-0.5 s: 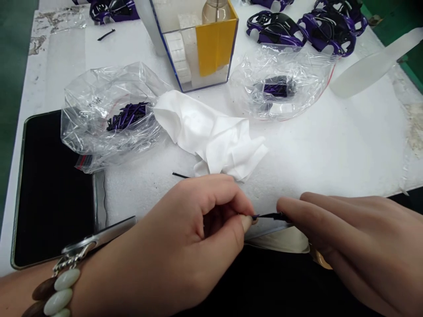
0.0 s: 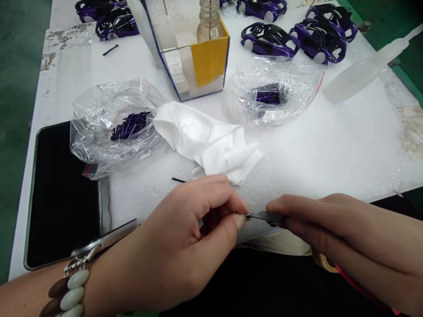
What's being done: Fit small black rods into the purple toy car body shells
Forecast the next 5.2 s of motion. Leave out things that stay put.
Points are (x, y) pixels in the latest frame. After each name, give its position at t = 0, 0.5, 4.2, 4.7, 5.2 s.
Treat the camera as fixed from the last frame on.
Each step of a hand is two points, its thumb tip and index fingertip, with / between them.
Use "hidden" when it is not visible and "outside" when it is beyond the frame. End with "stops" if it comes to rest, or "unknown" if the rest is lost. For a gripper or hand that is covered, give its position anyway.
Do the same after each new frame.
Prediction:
small black rod: (247, 216) (246, 215) hidden hidden (229, 180)

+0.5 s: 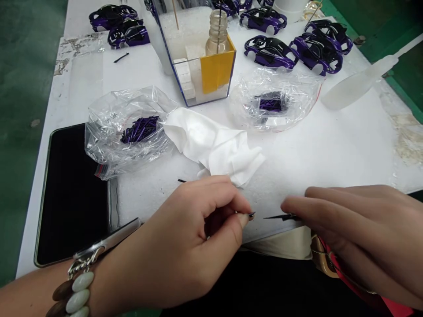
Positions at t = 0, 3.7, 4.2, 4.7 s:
small black rod: (251, 215) hidden hidden (236, 181)

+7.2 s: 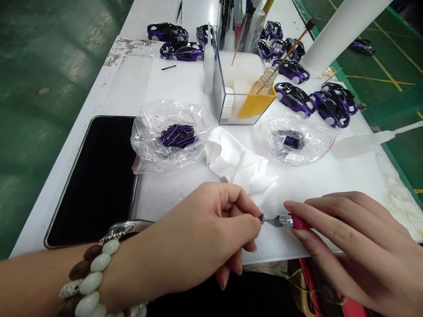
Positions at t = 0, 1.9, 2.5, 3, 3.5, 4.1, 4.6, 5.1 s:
red craft knife: (301, 223) (271, 236) (271, 247) (275, 238) (273, 239) (262, 241) (275, 256) (326, 252)
small black rod: (260, 217) hidden (251, 242) (251, 242) (251, 242) (250, 246) (249, 248) (281, 222)
right hand: (302, 227)/(290, 208) (278, 236)/(286, 241) (279, 237)/(309, 253) (289, 233)/(300, 240) (294, 233)/(302, 246) (282, 245)/(299, 256) (278, 240)/(315, 262) (285, 238)/(272, 232)

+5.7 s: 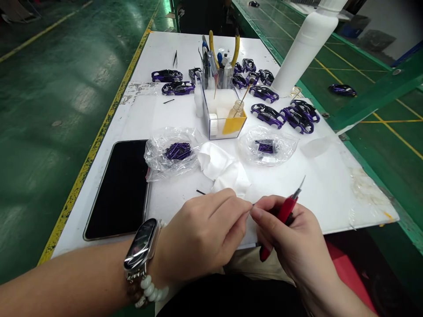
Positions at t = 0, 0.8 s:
red craft knife: (282, 218) (323, 203)
small black rod: (252, 205) (254, 195)
left hand: (244, 214)/(250, 213) (259, 194)/(253, 200)
right hand: (251, 208)/(252, 218) (300, 195)/(300, 201)

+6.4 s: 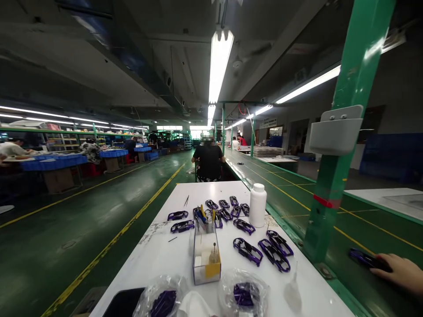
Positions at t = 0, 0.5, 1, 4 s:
purple toy car body shell: (367, 260) (332, 314) outside outside
right hand: (362, 246)/(376, 261) outside/(315, 275) (302, 298)/(326, 287) unknown

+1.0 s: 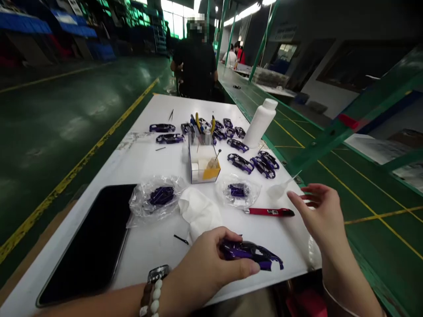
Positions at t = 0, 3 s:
purple toy car body shell: (251, 255) (243, 250)
left hand: (259, 269)/(241, 243) (246, 258)/(232, 241)

